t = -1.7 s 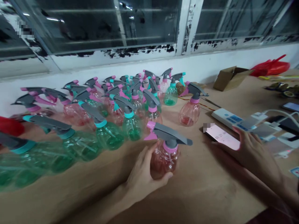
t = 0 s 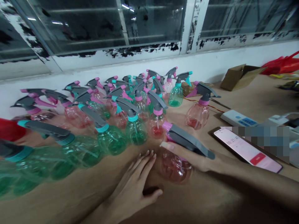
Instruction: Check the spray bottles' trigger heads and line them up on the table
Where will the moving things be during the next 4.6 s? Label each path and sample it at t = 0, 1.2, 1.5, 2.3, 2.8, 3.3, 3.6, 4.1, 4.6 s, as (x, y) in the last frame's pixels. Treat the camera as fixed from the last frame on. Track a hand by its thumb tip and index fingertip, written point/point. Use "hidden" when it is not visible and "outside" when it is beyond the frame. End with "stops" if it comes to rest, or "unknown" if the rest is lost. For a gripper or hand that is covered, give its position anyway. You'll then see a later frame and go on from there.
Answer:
left hand: (157, 189)/(158, 155) (158, 188)/(157, 159) stops
right hand: (164, 147)/(170, 149) (162, 152)/(151, 135) (162, 153)/(155, 140) (161, 153)/(157, 148) (162, 150)/(158, 140) stops

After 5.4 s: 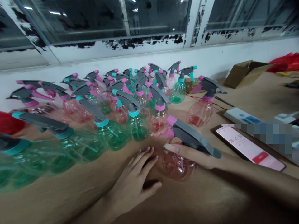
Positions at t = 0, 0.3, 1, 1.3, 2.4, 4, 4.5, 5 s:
pink spray bottle with grey trigger head: (181, 156) (181, 156) (181, 156) (181, 157) (182, 157) (184, 158) (183, 153) (186, 150)
right hand: (165, 149)/(171, 156) (165, 148)/(171, 156) (165, 148)/(172, 157) (165, 150)/(170, 155) (168, 149)/(172, 158) (172, 146)/(167, 149) (175, 143)/(165, 142) unknown

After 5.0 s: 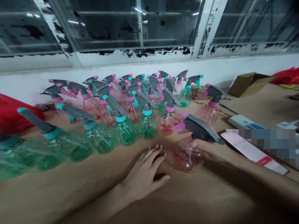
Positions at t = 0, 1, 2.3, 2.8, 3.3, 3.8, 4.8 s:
pink spray bottle with grey trigger head: (194, 148) (200, 144) (189, 113) stops
pink spray bottle with grey trigger head: (208, 112) (208, 112) (208, 112) (210, 110) (218, 120) (174, 172) (157, 166)
left hand: (168, 178)/(166, 155) (166, 173)/(165, 154) (177, 135)/(180, 124) (172, 136)/(174, 123) (179, 159)/(185, 146) (179, 190)/(166, 148) (170, 197)/(151, 146)

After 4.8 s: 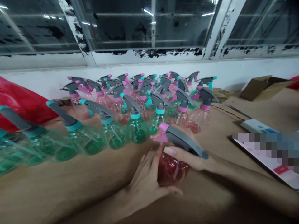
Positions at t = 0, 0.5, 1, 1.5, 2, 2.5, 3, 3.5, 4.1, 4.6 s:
pink spray bottle with grey trigger head: (174, 162) (178, 146) (178, 145) (179, 145) (179, 145) (179, 148) stops
left hand: (183, 194)/(164, 143) (173, 180)/(164, 152) (171, 177)/(163, 153) (172, 177)/(164, 153) (171, 177)/(164, 153) stops
right hand: (165, 152)/(165, 144) (170, 130)/(170, 129) (170, 131)/(168, 127) (169, 131)/(167, 127) (169, 130)/(167, 127) (170, 133)/(171, 134) (169, 136)/(168, 130) (169, 136)/(168, 131) (170, 137)/(168, 130) (169, 139)/(169, 134)

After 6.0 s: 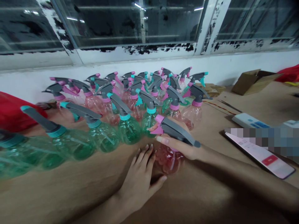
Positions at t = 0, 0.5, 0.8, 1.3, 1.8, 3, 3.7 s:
right hand: (158, 142)/(158, 135) (158, 142)/(158, 135) (158, 141)/(162, 140) (158, 143)/(158, 135) (158, 142)/(160, 136) stops

